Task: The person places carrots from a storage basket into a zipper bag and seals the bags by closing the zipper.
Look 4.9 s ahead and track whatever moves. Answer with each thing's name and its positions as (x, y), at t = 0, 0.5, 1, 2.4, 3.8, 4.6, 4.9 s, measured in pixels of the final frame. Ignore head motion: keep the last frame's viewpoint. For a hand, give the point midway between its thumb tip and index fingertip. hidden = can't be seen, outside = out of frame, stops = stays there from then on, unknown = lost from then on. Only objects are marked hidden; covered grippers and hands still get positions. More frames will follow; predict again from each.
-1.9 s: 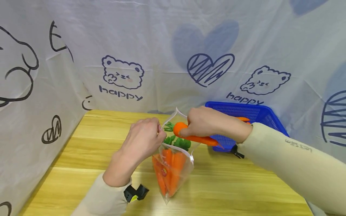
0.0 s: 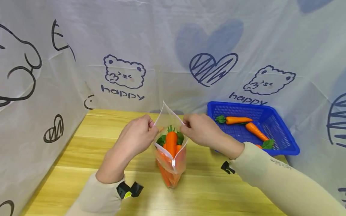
orange carrot with green leaves: (258, 147) (258, 147) (258, 147) (237, 140) (231, 135) (238, 123) (233, 122)
right hand: (183, 128) (189, 126) (213, 120) (229, 134) (225, 135) (231, 125) (227, 124)

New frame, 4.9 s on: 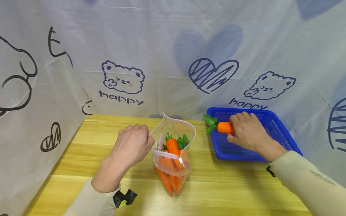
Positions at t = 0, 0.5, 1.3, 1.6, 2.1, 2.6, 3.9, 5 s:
orange carrot with green leaves: (234, 129) (227, 129) (182, 139) (173, 141) (169, 151) (163, 151) (165, 154) (165, 154)
left hand: (146, 138) (146, 138) (155, 137) (155, 138) (150, 138) (145, 133) (146, 136) (147, 139)
right hand: (227, 129) (220, 130) (178, 136) (168, 137) (176, 133) (187, 129) (202, 128) (250, 134)

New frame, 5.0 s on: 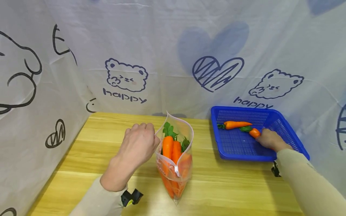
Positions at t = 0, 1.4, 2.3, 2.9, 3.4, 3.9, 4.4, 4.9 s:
orange carrot with green leaves: (263, 138) (255, 144) (244, 145) (245, 138) (244, 135) (238, 135) (219, 134) (184, 142)
left hand: (149, 137) (153, 138) (154, 139) (155, 139) (155, 139) (154, 139) (156, 138) (163, 138)
right hand: (254, 134) (246, 139) (232, 143) (234, 135) (233, 133) (226, 133) (207, 131) (179, 134)

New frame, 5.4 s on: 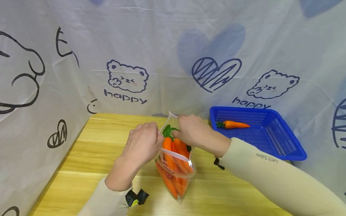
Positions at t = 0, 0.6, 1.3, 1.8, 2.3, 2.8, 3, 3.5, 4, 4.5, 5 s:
orange carrot with green leaves: (236, 125) (236, 125) (236, 125) (235, 125) (236, 124) (233, 124) (234, 125) (235, 130) (237, 136) (238, 128) (245, 124)
right hand: (178, 130) (195, 137) (217, 123) (231, 121) (231, 124) (227, 123) (227, 125) (229, 130) (230, 136) (229, 129) (235, 124)

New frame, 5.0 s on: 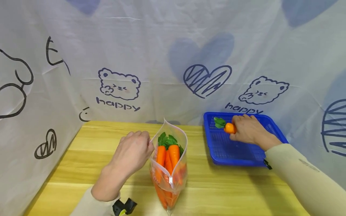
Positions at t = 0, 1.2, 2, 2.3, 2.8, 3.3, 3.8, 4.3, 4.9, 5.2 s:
clear zipper bag: (169, 169) (167, 169) (169, 172) (169, 173) (167, 171) (169, 169) (165, 170) (162, 168) stops
orange carrot with green leaves: (236, 130) (221, 133) (179, 150) (171, 152) (164, 161) (165, 163) (161, 164) (161, 163) hidden hidden
left hand: (147, 143) (148, 144) (152, 145) (152, 145) (148, 145) (150, 146) (144, 127) (145, 133) (133, 146) (134, 156)
right hand: (228, 130) (211, 133) (171, 140) (164, 139) (177, 132) (182, 132) (168, 134) (184, 157) (190, 148) (191, 153)

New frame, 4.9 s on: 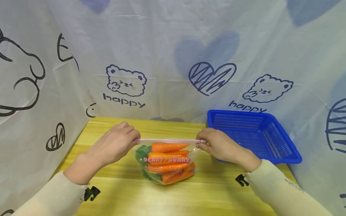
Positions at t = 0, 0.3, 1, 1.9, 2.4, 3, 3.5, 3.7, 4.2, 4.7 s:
left hand: (140, 141) (140, 150) (136, 145) (194, 140) (198, 140) (192, 140) (193, 139) (192, 139) (187, 140) (183, 139)

